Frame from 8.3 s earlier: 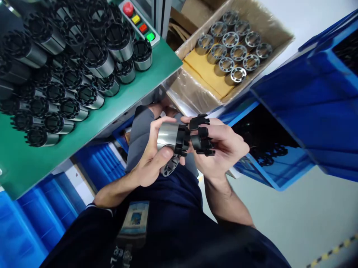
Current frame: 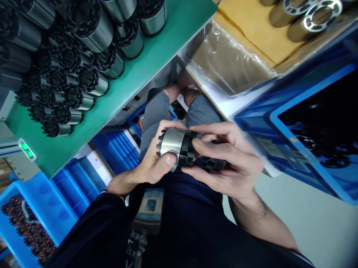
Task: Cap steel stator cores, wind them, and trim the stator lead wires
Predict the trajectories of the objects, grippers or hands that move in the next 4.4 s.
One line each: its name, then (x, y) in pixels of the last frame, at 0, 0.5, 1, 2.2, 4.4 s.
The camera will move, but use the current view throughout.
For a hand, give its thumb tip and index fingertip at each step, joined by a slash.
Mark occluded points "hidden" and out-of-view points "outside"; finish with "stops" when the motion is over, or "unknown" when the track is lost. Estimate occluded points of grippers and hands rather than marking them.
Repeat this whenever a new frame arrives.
steel stator core: (173, 144) (164, 135) (153, 125) (134, 145) (51, 43)
steel stator core: hidden hidden (172, 147) (158, 152) hidden
black plastic end cap: (188, 148) (185, 146) (155, 122) (137, 145) (42, 29)
black plastic end cap: (211, 159) (206, 156) hidden (172, 154) hidden
right hand: (177, 166)/(194, 141) (178, 164)/(188, 130) unknown

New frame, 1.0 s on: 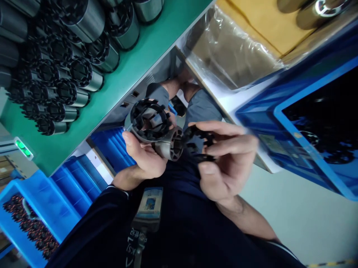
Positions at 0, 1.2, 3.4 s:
steel stator core: (149, 121) (127, 144) (37, 33)
steel stator core: (169, 144) (153, 151) hidden
black plastic end cap: (151, 118) (130, 143) (26, 18)
left hand: (98, 139)/(153, 103) (89, 165)/(139, 123) (53, 35)/outside

